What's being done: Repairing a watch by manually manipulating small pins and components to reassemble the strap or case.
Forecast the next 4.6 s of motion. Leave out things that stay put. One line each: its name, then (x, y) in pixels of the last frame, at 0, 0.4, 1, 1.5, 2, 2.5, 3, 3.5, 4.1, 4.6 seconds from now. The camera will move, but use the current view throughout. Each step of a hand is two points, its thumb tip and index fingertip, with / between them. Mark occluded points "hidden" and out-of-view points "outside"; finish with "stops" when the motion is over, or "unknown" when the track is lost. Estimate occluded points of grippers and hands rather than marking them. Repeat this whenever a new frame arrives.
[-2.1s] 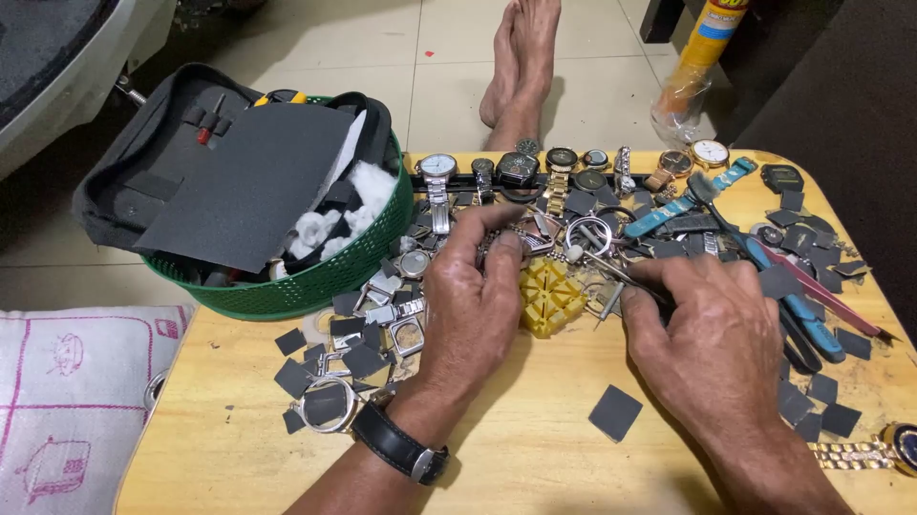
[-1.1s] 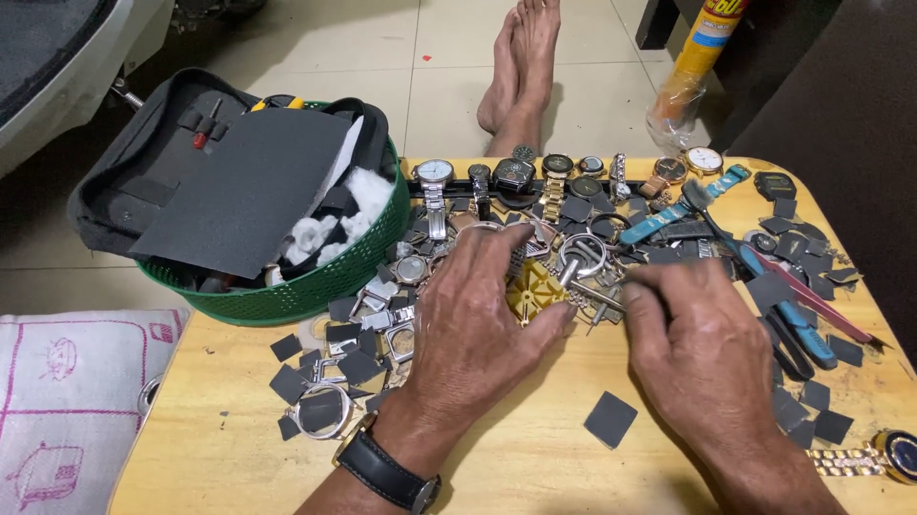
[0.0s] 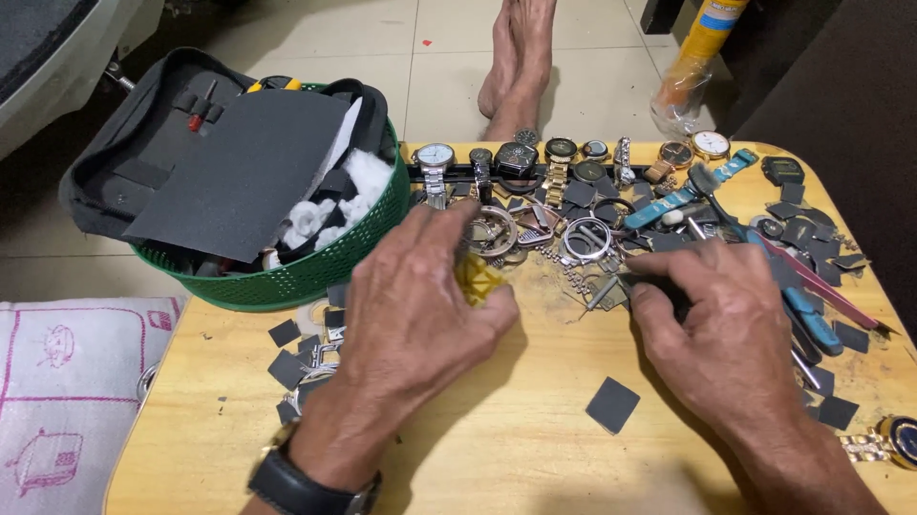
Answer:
yellow plastic watch band holder block: (477, 278) (458, 282) (453, 295) (453, 295) (428, 313) (434, 315) (438, 323) (409, 329) stops
silver watch case with metal link strap: (586, 239) (586, 239) (586, 239) (592, 233) (593, 236) (597, 212) (596, 226) (556, 225) (594, 244) (591, 241)
small dark sandpaper square: hidden hidden hidden hidden hidden hidden (662, 265) (701, 268) (725, 248) (601, 262)
left hand: (490, 282)/(469, 205) (508, 283)/(465, 243) (602, 287)/(588, 276) (578, 282)/(577, 275) (580, 256)/(567, 250) (588, 224)/(578, 225) (583, 238)/(588, 220) (541, 234)/(546, 219) (597, 270)/(604, 276) (593, 274)/(603, 272)
right hand: (640, 293)/(630, 273) (604, 309)/(596, 302) (665, 289)/(649, 282) (679, 276)/(680, 275) (674, 273)/(664, 271) (670, 278)/(665, 262) (630, 329)/(633, 303) (681, 283)/(693, 283) (691, 253)/(722, 218) (618, 260)/(608, 234)

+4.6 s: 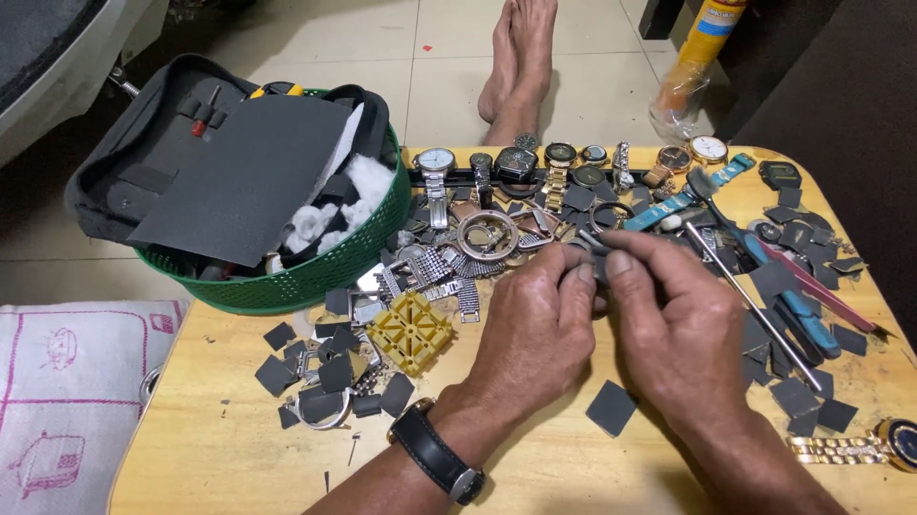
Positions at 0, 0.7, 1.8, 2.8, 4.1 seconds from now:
silver watch case with metal link strap: (592, 248) (588, 244) (588, 245) (576, 258) (581, 266)
small dark sandpaper square: (602, 267) (601, 265) (600, 256) (585, 258) (589, 262)
left hand: (593, 280)/(604, 277) (583, 271)/(595, 270) (585, 275)/(594, 290) (566, 268)/(579, 275) (572, 274)/(582, 270)
right hand: (618, 265)/(608, 240) (615, 255)/(606, 237) (614, 247)/(606, 242) (596, 252)/(589, 250) (603, 259)/(592, 262)

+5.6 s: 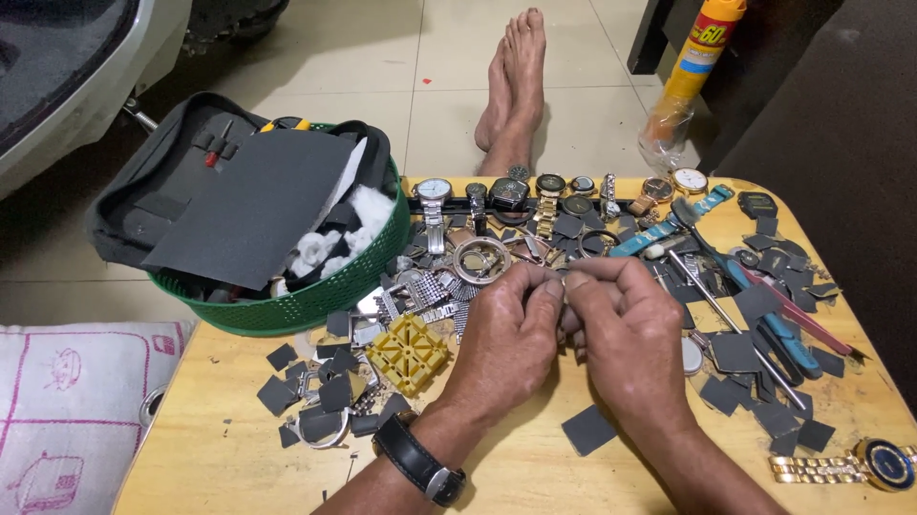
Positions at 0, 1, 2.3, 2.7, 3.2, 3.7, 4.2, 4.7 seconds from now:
small dark sandpaper square: (567, 278) (586, 269) (585, 274) (580, 269) hidden hidden hidden hidden
left hand: (560, 294)/(569, 295) (557, 295)/(569, 299) (571, 301)/(582, 310) (567, 298)/(577, 301) (560, 298)/(568, 301) (562, 301)/(569, 301) (564, 301)/(572, 302) (554, 293)/(570, 293)
right hand: (574, 287)/(568, 274) (594, 275)/(583, 261) (595, 274)/(583, 263) (592, 272)/(580, 260) (577, 284)/(568, 268) (580, 282)/(580, 259) (582, 281)/(585, 260) (589, 278)/(593, 257)

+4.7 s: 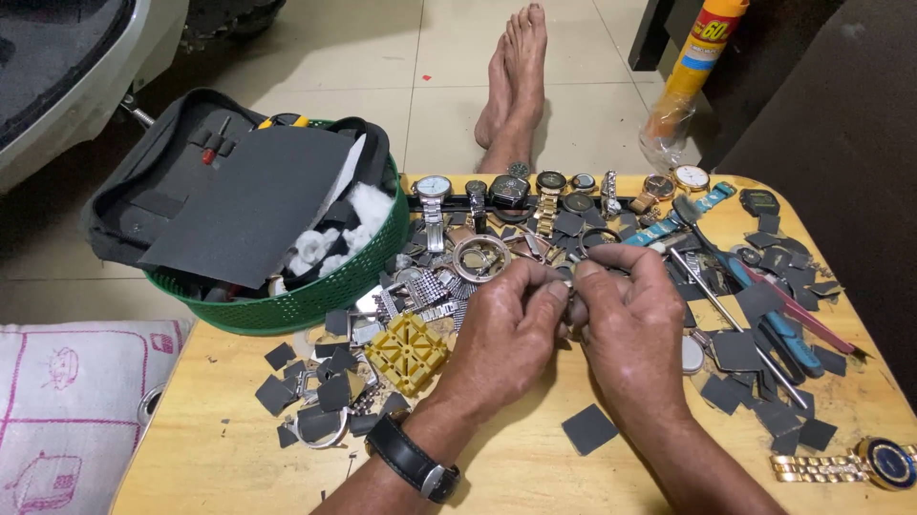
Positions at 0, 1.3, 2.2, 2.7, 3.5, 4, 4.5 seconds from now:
right hand: (589, 275)/(593, 254) (587, 273)/(583, 260) (590, 278)/(589, 267) (587, 281)/(588, 270) (601, 278)/(589, 259) (579, 283)/(571, 263) (580, 286)/(579, 267)

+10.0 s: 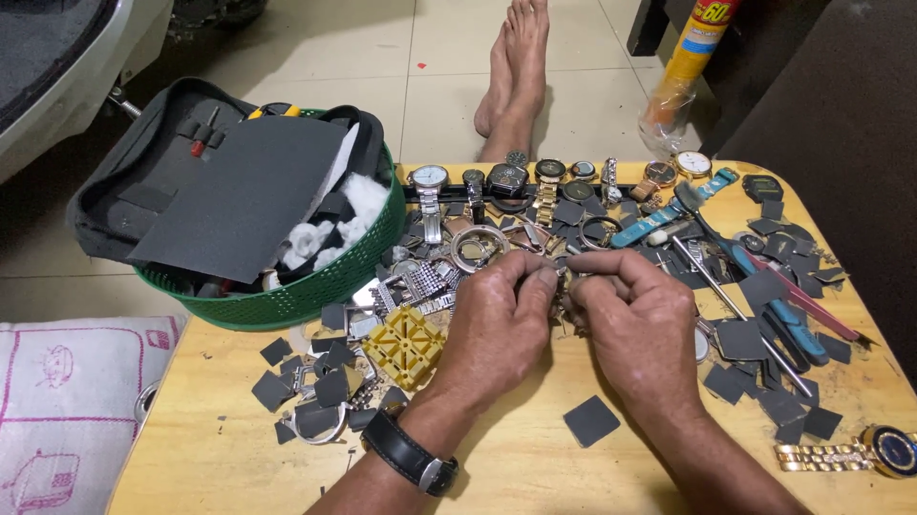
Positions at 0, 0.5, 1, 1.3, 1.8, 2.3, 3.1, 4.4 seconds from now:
right hand: (590, 290)/(573, 266) (588, 296)/(570, 266) (584, 275)/(584, 264) (586, 253)/(585, 259) (609, 237)/(587, 269) (584, 251)/(569, 312) (589, 245)/(570, 300) (585, 253)/(564, 309)

